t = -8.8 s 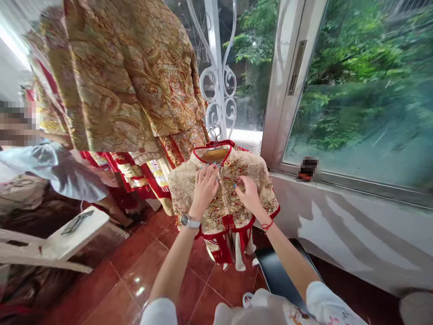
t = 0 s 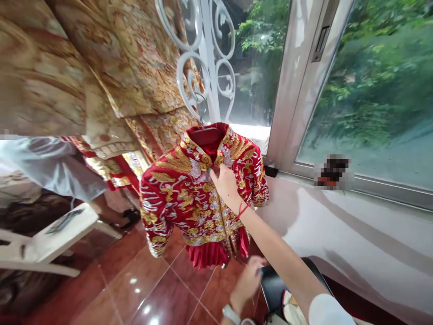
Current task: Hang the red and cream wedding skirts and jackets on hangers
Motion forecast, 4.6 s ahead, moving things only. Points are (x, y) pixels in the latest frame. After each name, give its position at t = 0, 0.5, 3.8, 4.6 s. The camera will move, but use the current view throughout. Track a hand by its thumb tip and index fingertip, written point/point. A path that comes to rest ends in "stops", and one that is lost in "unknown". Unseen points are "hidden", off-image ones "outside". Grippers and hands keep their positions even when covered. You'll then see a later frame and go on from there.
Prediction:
red embroidered jacket: (204, 194) (212, 196) outside outside
red skirt with embroidered panels: (213, 254) (213, 254) (211, 203) (191, 212)
right hand: (211, 169)/(215, 172) (226, 236)/(232, 247) (203, 199)/(206, 207) (196, 205)/(206, 206)

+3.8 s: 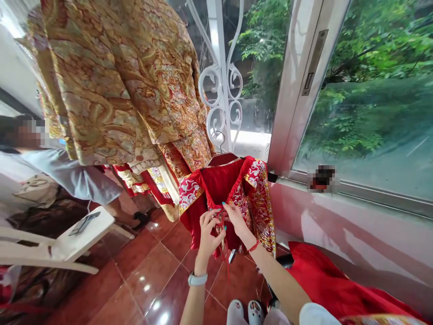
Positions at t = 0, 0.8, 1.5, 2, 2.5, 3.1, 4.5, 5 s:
red skirt with embroidered panels: (227, 208) (211, 214) (219, 207) (208, 214) (211, 246) (220, 267) (224, 233) (220, 210)
left hand: (221, 226)/(220, 227) (209, 209)/(211, 210) (184, 184)/(182, 175) unknown
right hand: (222, 205)/(223, 211) (216, 209)/(222, 210) (250, 163)/(248, 156) (245, 179)/(246, 180) (247, 217)/(249, 219) (248, 220)/(247, 223) (257, 180)/(261, 160) (254, 170)/(247, 160)

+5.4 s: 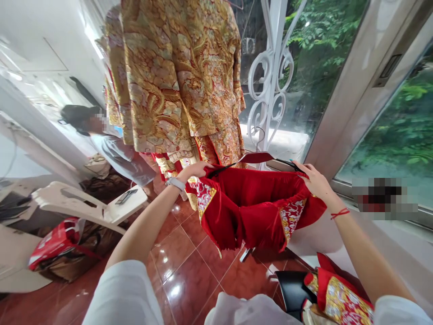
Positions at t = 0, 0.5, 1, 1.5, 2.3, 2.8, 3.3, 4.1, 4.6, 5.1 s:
red skirt with embroidered panels: (254, 209) (264, 220) (264, 219) (267, 212) (258, 213) (248, 217) (248, 211) (247, 220) (256, 209) (253, 207)
left hand: (202, 174)/(214, 169) (231, 170)/(234, 166) (228, 168)/(232, 165) (233, 171)/(235, 167) (242, 183)/(240, 168) (211, 169)/(214, 163) (213, 171)/(211, 177) (226, 212)/(228, 200) (246, 228)/(241, 213) (250, 221)/(246, 216)
right hand: (301, 176)/(292, 162) (305, 185)/(301, 166) (320, 182)/(310, 172) (302, 162)/(289, 152) (280, 181)/(267, 179) (290, 173)/(285, 159) (284, 176)/(273, 159) (298, 194)/(296, 187) (311, 184)/(309, 181) (296, 175)/(292, 172)

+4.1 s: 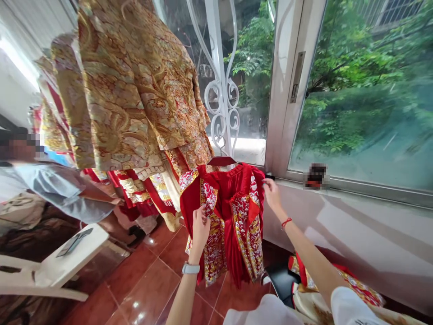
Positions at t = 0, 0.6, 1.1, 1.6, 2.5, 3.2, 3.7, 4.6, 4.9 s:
red skirt with embroidered panels: (227, 218) (233, 207) (231, 206) (227, 207) (227, 209) (228, 216) (228, 212) stops
left hand: (206, 217)/(206, 205) (228, 228)/(222, 216) (231, 222)/(227, 219) unknown
right hand: (262, 184)/(260, 179) (268, 173)/(267, 172) (258, 170)/(255, 168) (227, 217)/(224, 213) (237, 239)/(236, 240) (236, 225)/(237, 229) (234, 229)/(236, 233) (237, 207)/(239, 210) (247, 178)/(248, 183)

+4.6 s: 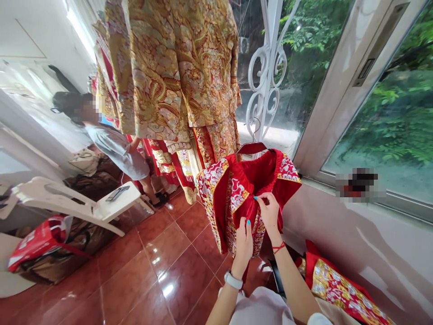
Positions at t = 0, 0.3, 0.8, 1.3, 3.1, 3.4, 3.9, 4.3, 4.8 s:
red skirt with embroidered panels: (244, 200) (242, 200) (240, 201) (243, 200) (248, 192) (250, 191) (249, 194) (243, 192) (242, 195)
left hand: (246, 223)/(244, 216) (243, 225)/(242, 219) (232, 225)/(234, 223) (221, 244)/(226, 242) (226, 157)/(224, 161) (219, 158)/(222, 159) (225, 158)/(224, 162) (253, 193)/(248, 186) (254, 193)/(254, 197)
right hand: (257, 197)/(258, 201) (274, 171)/(274, 175) (245, 204)/(243, 197) (251, 201)/(248, 200) (298, 157)/(289, 157) (292, 161)/(289, 161) (290, 153)/(285, 155) (290, 175)/(284, 171) (259, 192)/(257, 192)

